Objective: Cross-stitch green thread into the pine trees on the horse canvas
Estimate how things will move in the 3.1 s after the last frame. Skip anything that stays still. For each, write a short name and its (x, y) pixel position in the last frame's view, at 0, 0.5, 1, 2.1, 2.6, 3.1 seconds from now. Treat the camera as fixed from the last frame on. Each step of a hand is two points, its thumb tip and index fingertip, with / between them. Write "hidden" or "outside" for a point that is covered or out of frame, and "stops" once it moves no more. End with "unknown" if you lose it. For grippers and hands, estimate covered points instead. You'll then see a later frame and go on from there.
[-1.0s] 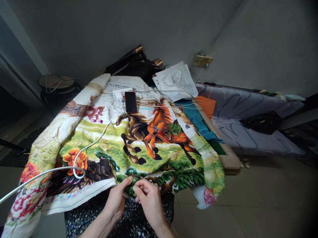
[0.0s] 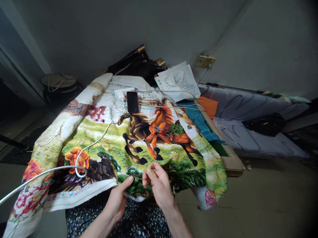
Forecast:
needle with green thread: (149, 167) (138, 182) (138, 182) (135, 179) (142, 171) (147, 168)
right hand: (148, 167)/(148, 170) (141, 183)/(138, 186) (140, 184)/(138, 192) (136, 180)/(134, 176) (142, 170)/(141, 173) (147, 170)/(144, 171)

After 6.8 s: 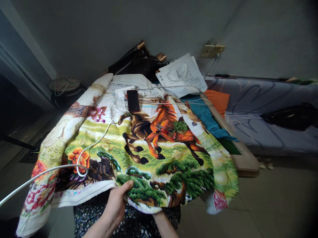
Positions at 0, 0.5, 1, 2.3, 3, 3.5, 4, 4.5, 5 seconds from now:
needle with green thread: hidden hidden hidden (141, 175) (138, 182) (137, 183) (136, 185) (136, 183) (136, 177)

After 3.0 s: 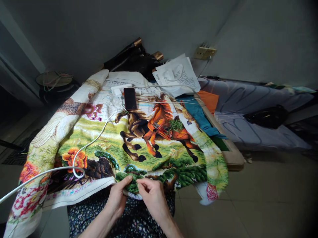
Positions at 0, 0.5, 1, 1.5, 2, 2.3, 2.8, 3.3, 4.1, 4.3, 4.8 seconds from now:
right hand: (138, 182)/(135, 188) (136, 183)/(135, 187) (136, 184)/(134, 187) (136, 182)/(135, 184) (138, 175)/(136, 181) (140, 176)/(138, 181) (140, 177)/(136, 176) (138, 174)/(137, 179) (144, 178)/(140, 180) (139, 183)/(136, 187) (139, 183)/(137, 190)

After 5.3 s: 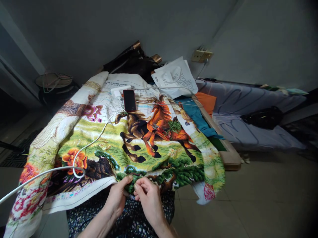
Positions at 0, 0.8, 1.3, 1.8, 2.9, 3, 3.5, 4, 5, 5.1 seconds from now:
needle with green thread: (135, 184) (133, 177) (138, 173) (137, 182) (135, 183) (135, 183) (136, 178) (139, 172) (138, 181) (138, 180)
right hand: (135, 183)/(135, 188) (136, 177)/(133, 177) (140, 171)/(139, 174) (139, 184)/(136, 187) (136, 184)/(134, 187) (137, 184)/(134, 186) (137, 178)/(135, 176) (141, 172)/(140, 178) (141, 182)/(135, 183) (140, 182)/(134, 183)

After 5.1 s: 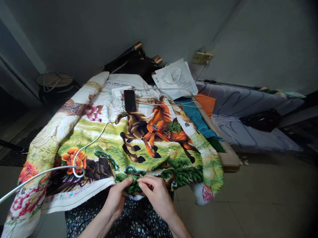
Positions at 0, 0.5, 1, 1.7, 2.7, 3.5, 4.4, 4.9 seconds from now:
needle with green thread: (138, 180) (136, 181) (134, 184) (135, 175) (137, 182) (135, 183) (134, 183) (134, 176)
right hand: (140, 182)/(134, 183) (138, 183)/(136, 187) (136, 184)/(135, 188) (138, 173)/(136, 178) (139, 182)/(135, 184) (136, 182)/(134, 187) (137, 182)/(134, 187) (138, 175)/(134, 178)

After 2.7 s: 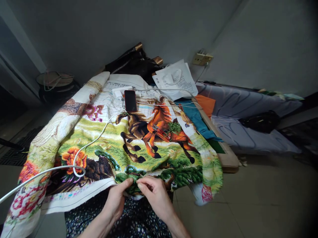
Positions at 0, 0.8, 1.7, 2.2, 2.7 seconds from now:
needle with green thread: (137, 182) (136, 182) (134, 183) (134, 176) (140, 165)
right hand: (140, 182)/(136, 184) (136, 182)/(135, 187) (137, 182)/(134, 187) (138, 175)/(135, 178) (140, 167)/(138, 168)

